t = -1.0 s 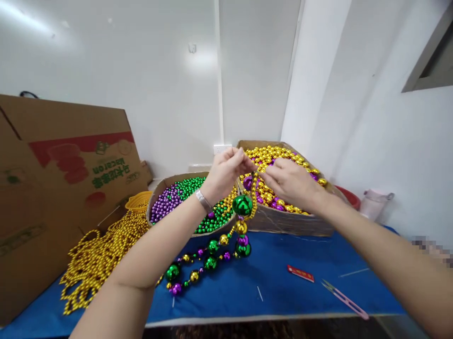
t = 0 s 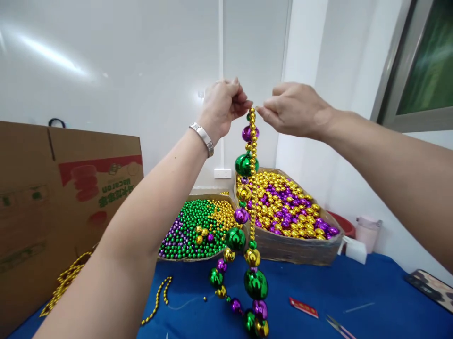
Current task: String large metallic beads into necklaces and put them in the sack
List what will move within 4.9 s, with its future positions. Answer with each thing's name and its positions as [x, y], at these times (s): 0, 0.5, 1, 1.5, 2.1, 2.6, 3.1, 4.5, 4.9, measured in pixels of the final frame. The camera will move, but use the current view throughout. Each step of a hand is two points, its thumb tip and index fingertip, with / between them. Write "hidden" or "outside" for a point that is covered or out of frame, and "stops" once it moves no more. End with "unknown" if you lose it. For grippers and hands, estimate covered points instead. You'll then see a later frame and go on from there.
large green, purple and gold bead necklace: [243, 226] [235, 250] [245, 251] [260, 272] [257, 274] [246, 258] [238, 263] [243, 283] [251, 283]
left hand: [239, 79]/[239, 90] [242, 149]/[238, 158] [265, 185]/[261, 192] [264, 194]/[262, 202] [263, 225]/[255, 230] [241, 218]/[238, 225] [236, 239]/[235, 247] [245, 256]/[245, 259] [245, 261]/[246, 268]
right hand: [258, 110]/[272, 119] [263, 171]/[274, 175] [266, 192]/[280, 197] [280, 215]/[280, 224] [264, 231]/[258, 221] [247, 263]/[241, 242] [241, 282]/[234, 285] [251, 257]/[248, 261] [251, 258]/[249, 259]

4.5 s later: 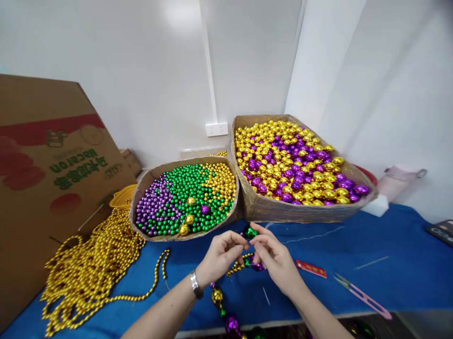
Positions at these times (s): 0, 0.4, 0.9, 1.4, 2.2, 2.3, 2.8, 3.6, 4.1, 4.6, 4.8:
large green, purple and gold bead necklace: [244, 278] [255, 276] [256, 283] [258, 278] [260, 281] [258, 281] [254, 280] [253, 280] [256, 281] [257, 289] [259, 290]
left hand: [246, 244]/[246, 244] [246, 249]/[248, 257] [253, 261]/[260, 255] [229, 236]/[231, 246] [256, 249]/[256, 254] [256, 248]/[255, 255] [248, 242]/[249, 248] [242, 243]/[243, 251] [234, 242]/[229, 253] [250, 245]/[254, 256] [259, 265]/[258, 246]
right hand: [254, 242]/[250, 244] [254, 242]/[251, 240] [257, 246]/[259, 259] [279, 246]/[278, 257] [260, 241]/[255, 243] [255, 236]/[249, 235] [253, 252]/[251, 257] [269, 252]/[268, 259] [274, 259]/[280, 276] [250, 257]/[250, 265] [254, 248]/[253, 260]

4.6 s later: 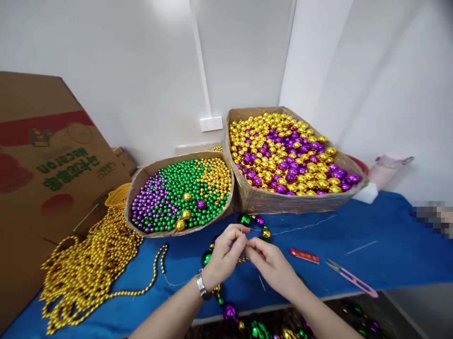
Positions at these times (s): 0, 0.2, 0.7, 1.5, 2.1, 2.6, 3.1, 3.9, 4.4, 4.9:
large green, purple and gold bead necklace: [251, 278] [253, 279] [264, 272] [258, 263] [256, 267] [257, 260] [259, 260] [253, 256] [260, 264] [271, 285]
pink thread snips: [353, 279] [353, 279] [353, 279] [285, 249] [259, 245] [323, 251] [338, 263] stops
red lighter: [304, 256] [304, 256] [304, 256] [304, 256] [304, 256] [304, 256] [291, 240] [255, 230] [261, 236] [284, 264]
left hand: [244, 237]/[248, 247] [252, 256]/[252, 238] [255, 260]/[258, 251] [256, 252]/[255, 233] [259, 254]/[260, 234] [239, 236]/[237, 216] [249, 247]/[250, 226] [252, 253]/[252, 218] [256, 256]/[256, 221] [278, 204]/[264, 179]
right hand: [244, 248]/[245, 256] [248, 239]/[247, 251] [272, 216]/[264, 222] [289, 249]/[281, 246] [262, 250]/[254, 247] [320, 247]/[316, 245] [291, 245]/[286, 241] [253, 236]/[258, 233] [258, 247]/[262, 231] [269, 252]/[264, 232]

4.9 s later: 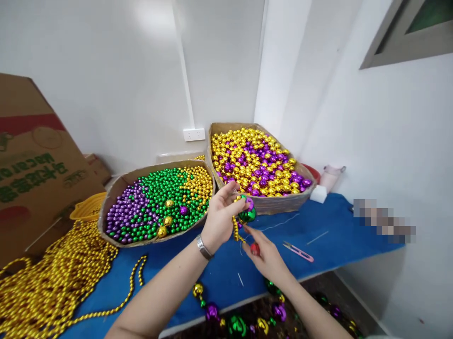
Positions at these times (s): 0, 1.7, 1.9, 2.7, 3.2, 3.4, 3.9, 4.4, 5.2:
large green, purple and gold bead necklace: [242, 259] outside outside hidden hidden hidden hidden hidden hidden
red lighter: [255, 249] outside outside [281, 261] stops
long strand of small gold beads: [57, 281] [57, 281] [57, 281] [57, 281] [57, 281] [57, 281] [57, 281] [70, 271] [66, 271]
long white thread: [277, 224] [277, 224] [277, 224] [277, 224] [277, 224] [277, 224] [277, 224] [277, 224] [231, 241]
right hand: [245, 245]/[241, 228] outside outside [236, 276]/[227, 273] [237, 282]/[236, 287] [270, 296]/[272, 303] [231, 286]/[231, 289] [207, 280]/[203, 279] [204, 250]/[203, 253]

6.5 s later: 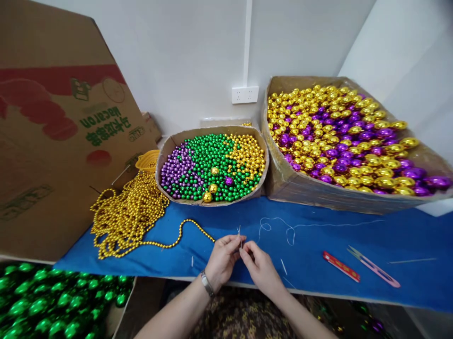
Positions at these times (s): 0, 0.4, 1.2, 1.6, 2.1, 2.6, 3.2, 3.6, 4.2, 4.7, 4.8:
long strand of small gold beads: [130, 215] [127, 216] [124, 217] [121, 217] [122, 217] [121, 218] [119, 218] [128, 218] [134, 216] [134, 215] [130, 216]
left hand: [241, 236]/[243, 239] [246, 244]/[249, 250] [245, 239]/[244, 243] [243, 239]/[243, 245] [244, 240]/[244, 246] [245, 242]/[248, 247] [239, 242]/[244, 236] [219, 254]/[222, 252] [195, 260]/[195, 262] [191, 258]/[193, 260] [189, 259]/[191, 259]
right hand: [241, 249]/[244, 258] [250, 241]/[243, 237] [249, 247]/[243, 248] [252, 244]/[248, 245] [250, 245]/[245, 237] [254, 240]/[249, 241] [251, 240]/[244, 234] [274, 245]/[272, 249] [290, 261]/[292, 266] [287, 265]/[290, 268] [287, 266]/[289, 268]

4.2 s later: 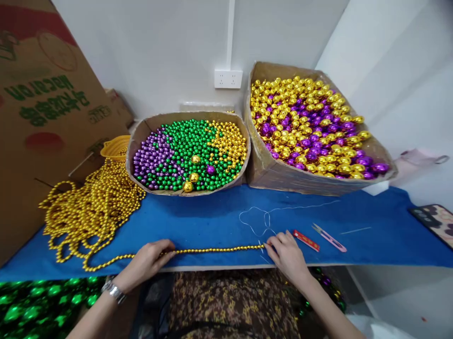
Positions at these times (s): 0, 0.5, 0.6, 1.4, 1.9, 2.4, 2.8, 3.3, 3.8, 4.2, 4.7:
left hand: [176, 252]/[176, 254] [171, 250]/[174, 252] [169, 251]/[172, 251] [167, 254]/[171, 255] [167, 251]/[170, 255] [189, 220]/[192, 220] [201, 217]/[201, 223] [174, 219]/[175, 224] [211, 232]/[214, 233] [208, 228]/[209, 234] [202, 230]/[206, 227]
right hand: [267, 242]/[269, 246] [265, 245]/[266, 248] [264, 247]/[266, 247] [264, 246]/[266, 246] [265, 241]/[266, 245] [270, 201]/[270, 203] [206, 228]/[203, 216] [213, 226]/[214, 228] [211, 232]/[208, 229] [216, 237]/[213, 231] [208, 238]/[207, 233]

